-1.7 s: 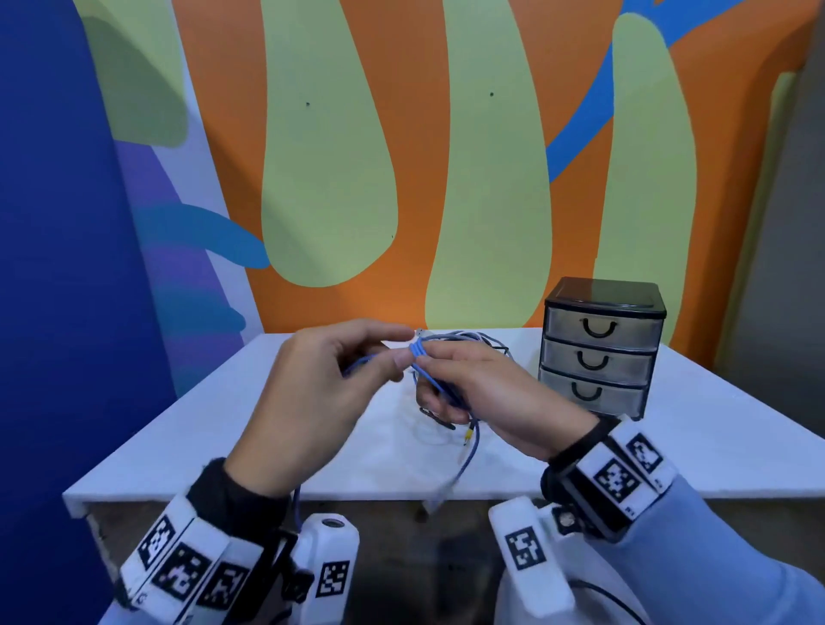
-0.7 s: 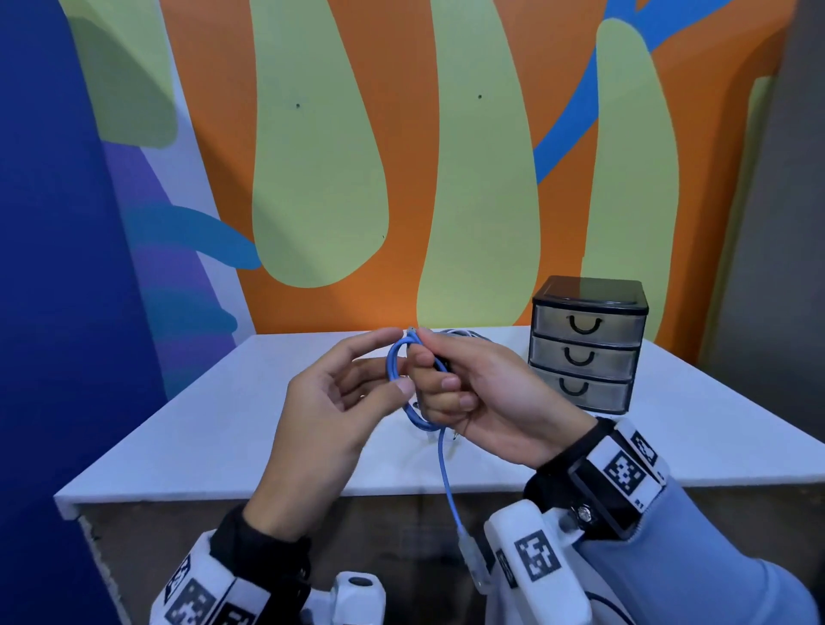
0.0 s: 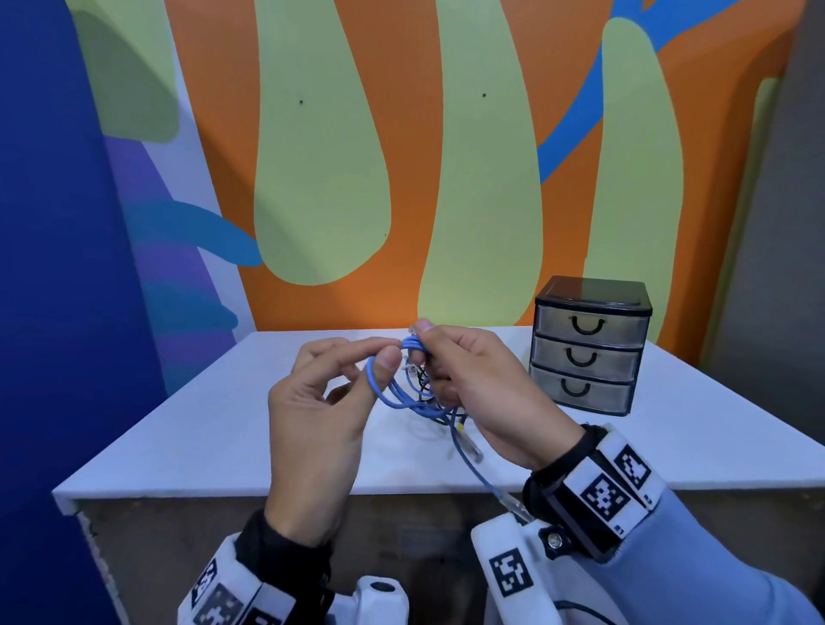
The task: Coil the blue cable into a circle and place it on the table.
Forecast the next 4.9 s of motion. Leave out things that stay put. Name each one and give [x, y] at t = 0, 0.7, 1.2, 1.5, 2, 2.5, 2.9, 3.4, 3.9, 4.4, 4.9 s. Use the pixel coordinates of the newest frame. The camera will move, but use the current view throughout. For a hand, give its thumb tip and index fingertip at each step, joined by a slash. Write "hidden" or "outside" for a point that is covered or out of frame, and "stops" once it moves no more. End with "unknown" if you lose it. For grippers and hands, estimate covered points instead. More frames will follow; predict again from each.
blue network cable: [402, 381] [432, 362] [417, 361] [406, 372] [413, 366] [414, 359] [432, 362] [436, 347] [436, 370] [413, 366] [419, 390]
left hand: [394, 359]/[395, 344] [366, 371]/[388, 356] [390, 376]/[403, 364] [408, 378]/[386, 342] [408, 369]/[416, 371] [347, 348]/[360, 344] [365, 370]/[373, 355] [425, 385]/[433, 366] [463, 398]/[448, 353] [425, 374]/[409, 344] [418, 387]/[420, 356]
right hand: [424, 322]/[421, 366] [451, 321]/[445, 357] [439, 313]/[429, 352] [422, 327]/[423, 370] [435, 325]/[436, 372] [447, 329]/[443, 355] [458, 330]/[415, 327] [448, 314]/[424, 315] [449, 327]/[420, 339] [426, 349]/[399, 352] [434, 365]/[409, 369]

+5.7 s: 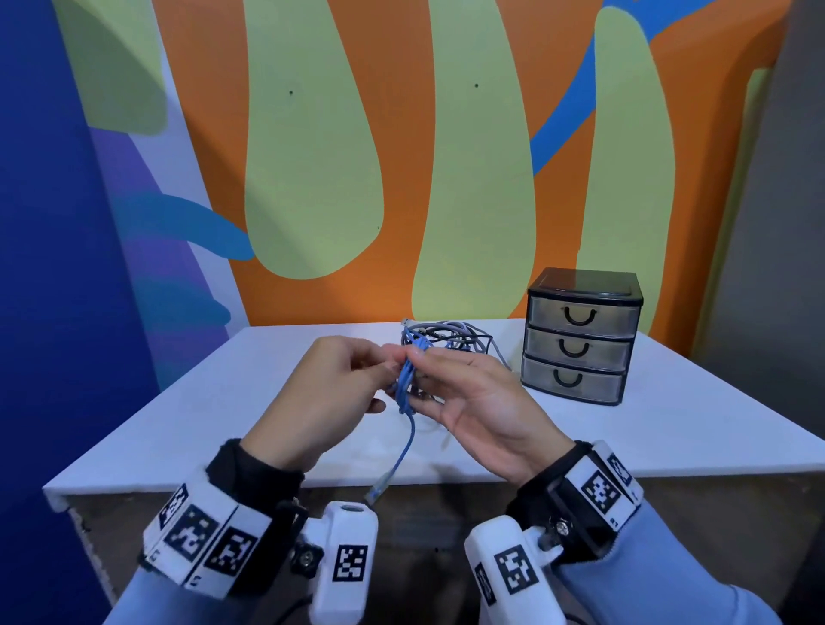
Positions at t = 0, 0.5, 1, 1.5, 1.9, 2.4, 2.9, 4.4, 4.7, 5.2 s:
blue network cable: [407, 379] [431, 381] [426, 389] [426, 387] [416, 387] [425, 379] [408, 381] [432, 363] [422, 371] [424, 379]
left hand: [387, 363]/[405, 373] [419, 342]/[422, 336] [421, 333]/[409, 298] [413, 347]/[417, 340] [394, 341]/[415, 339] [417, 354]/[413, 336] [388, 322]/[400, 345] [402, 365]/[418, 349] [400, 353]/[403, 341] [414, 373]/[404, 354]
right hand: [418, 354]/[393, 359] [426, 344]/[400, 351] [426, 347]/[436, 372] [421, 331]/[429, 359] [418, 334]/[405, 343] [433, 326]/[424, 350] [403, 362]/[396, 331] [430, 343]/[431, 326] [423, 348]/[415, 334] [423, 355]/[415, 339]

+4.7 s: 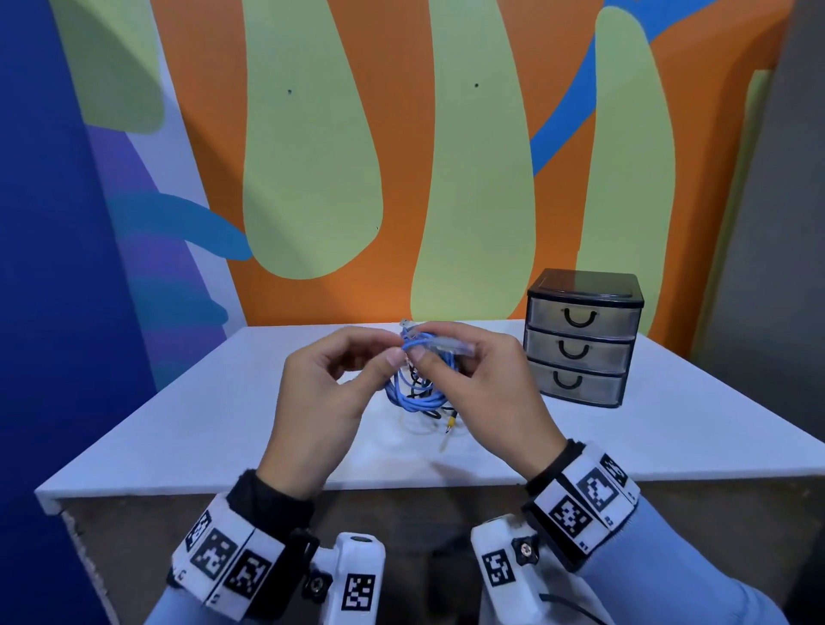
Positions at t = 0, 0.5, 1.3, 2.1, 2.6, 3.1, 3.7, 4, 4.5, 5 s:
blue network cable: [420, 374] [423, 382] [407, 388] [422, 365] [411, 369] [440, 366] [441, 369] [434, 373] [434, 375] [357, 352]
left hand: [398, 355]/[402, 343] [412, 376]/[402, 356] [384, 371]/[398, 366] [390, 345]/[386, 329] [370, 353]/[373, 344] [424, 366]/[402, 362] [440, 389]/[426, 351] [420, 372]/[405, 374] [431, 368]/[411, 351] [348, 346]/[340, 338]
right hand: [422, 350]/[414, 336] [422, 357]/[414, 341] [426, 354]/[403, 352] [412, 353]/[419, 366] [440, 349]/[427, 353] [456, 330]/[459, 349] [440, 328]/[433, 336] [447, 337]/[439, 341] [433, 360]/[446, 343] [452, 335]/[456, 314]

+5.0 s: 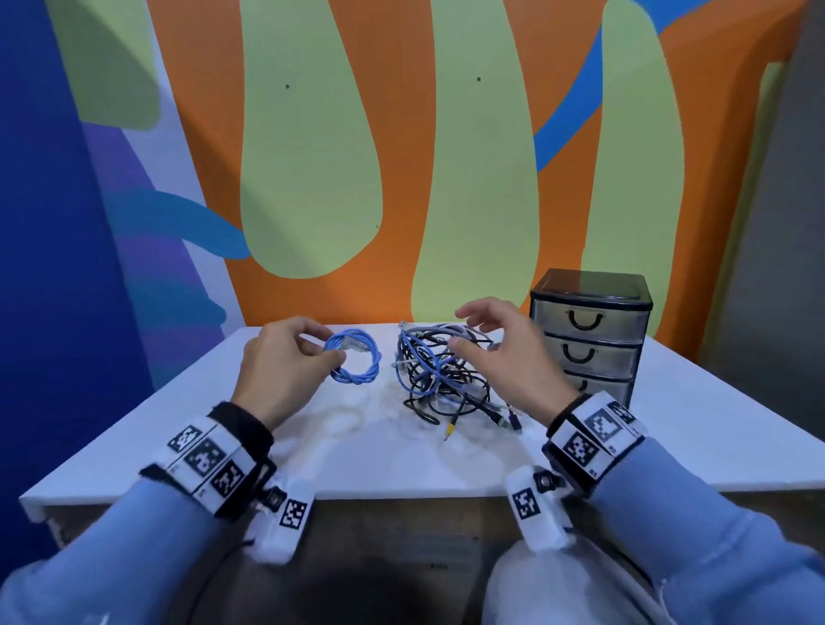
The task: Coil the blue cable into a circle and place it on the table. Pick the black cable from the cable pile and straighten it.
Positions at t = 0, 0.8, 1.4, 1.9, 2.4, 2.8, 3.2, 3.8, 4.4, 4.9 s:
blue network cable: [353, 356] [329, 345] hidden hidden hidden hidden hidden hidden [344, 328] [344, 328]
tangled cable pile: [445, 375] [418, 334] [417, 310] [420, 302] [418, 306] [413, 299] [410, 310] [419, 304] [425, 305] [434, 303]
black cable: hidden hidden hidden [438, 299] [430, 293] [415, 282] [417, 274] [443, 287] [466, 265] [458, 259]
left hand: [343, 350]/[336, 341] [320, 344]/[307, 351] [396, 258]/[392, 262] [428, 297]/[424, 299] [399, 294]/[405, 285] [397, 268]/[390, 264] [385, 247]/[378, 244] [401, 282]/[414, 280] [464, 241]/[455, 249] [433, 236]/[434, 250]
right hand: [452, 338]/[456, 316] [415, 319]/[425, 323] [433, 307]/[442, 294] [445, 308]/[442, 296] [434, 314]/[432, 300] [430, 311]/[429, 312] [437, 310]/[430, 308] [458, 288]/[443, 281] [454, 293]/[457, 275] [471, 297]/[461, 270]

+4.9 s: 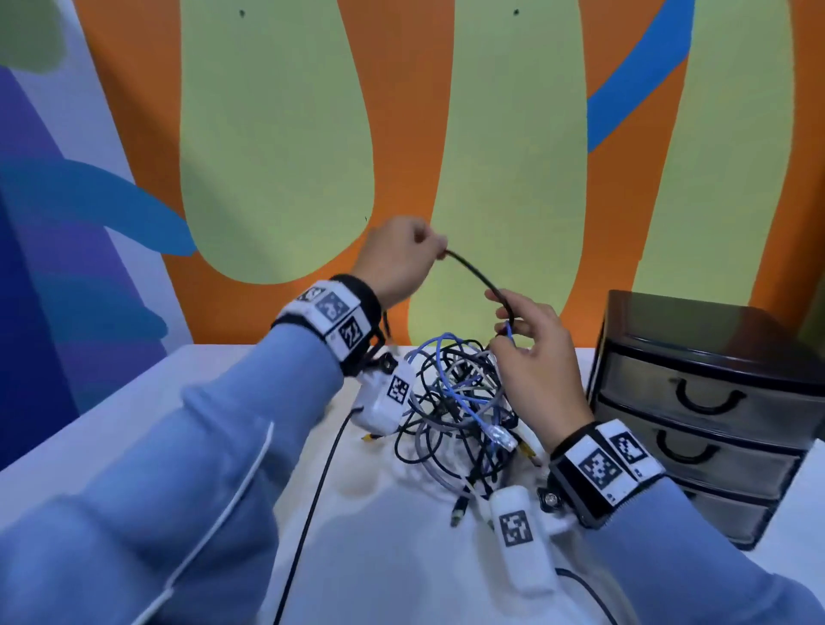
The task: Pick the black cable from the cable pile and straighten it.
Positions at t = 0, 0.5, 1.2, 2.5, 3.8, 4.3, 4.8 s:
tangled cable pile: [458, 410] [461, 426] [436, 401] [446, 403] [440, 376] [429, 387] [427, 391]
left hand: [443, 237]/[444, 258] [533, 341]/[483, 350] [438, 307]/[441, 314] [472, 325]/[438, 356] [453, 307]/[429, 337] [415, 346]/[400, 383] [385, 345]/[403, 348]
right hand: [499, 334]/[486, 292] [471, 358]/[507, 290] [473, 339]/[466, 307] [474, 341]/[471, 335] [479, 352]/[452, 323] [468, 358]/[456, 354] [462, 375]/[444, 364]

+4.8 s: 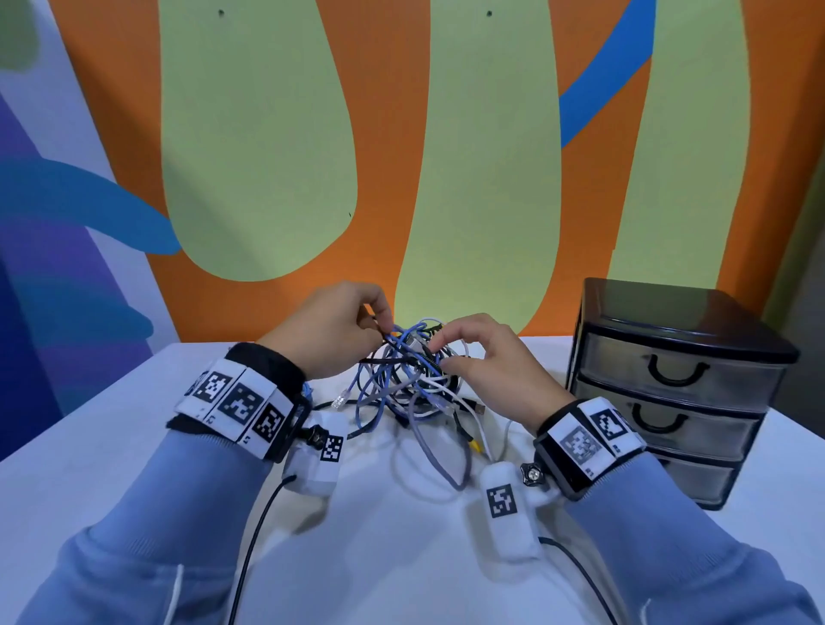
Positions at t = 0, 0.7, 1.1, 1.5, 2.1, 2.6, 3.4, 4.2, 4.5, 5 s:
tangled cable pile: [412, 376] [418, 380] [423, 384] [424, 378] [433, 381] [424, 384] [401, 374] [388, 375] [394, 380] [392, 384]
black cable: hidden hidden hidden hidden [473, 319] [441, 314] [417, 294] [338, 262] [353, 272] [402, 320]
left hand: [371, 334]/[388, 336] [398, 361]/[399, 343] [421, 344]/[400, 348] [411, 326]/[401, 336] [413, 326]/[410, 319] [424, 336]/[421, 330] [388, 281]/[396, 282] [334, 218]/[351, 243] [362, 230]/[377, 261] [407, 292]/[386, 275]
right hand: [445, 360]/[428, 349] [423, 357]/[424, 359] [427, 355]/[437, 367] [442, 349]/[463, 367] [451, 302]/[452, 346] [443, 339]/[420, 329] [435, 355]/[428, 339] [442, 365]/[412, 346] [403, 359]/[409, 352] [395, 374]/[413, 371]

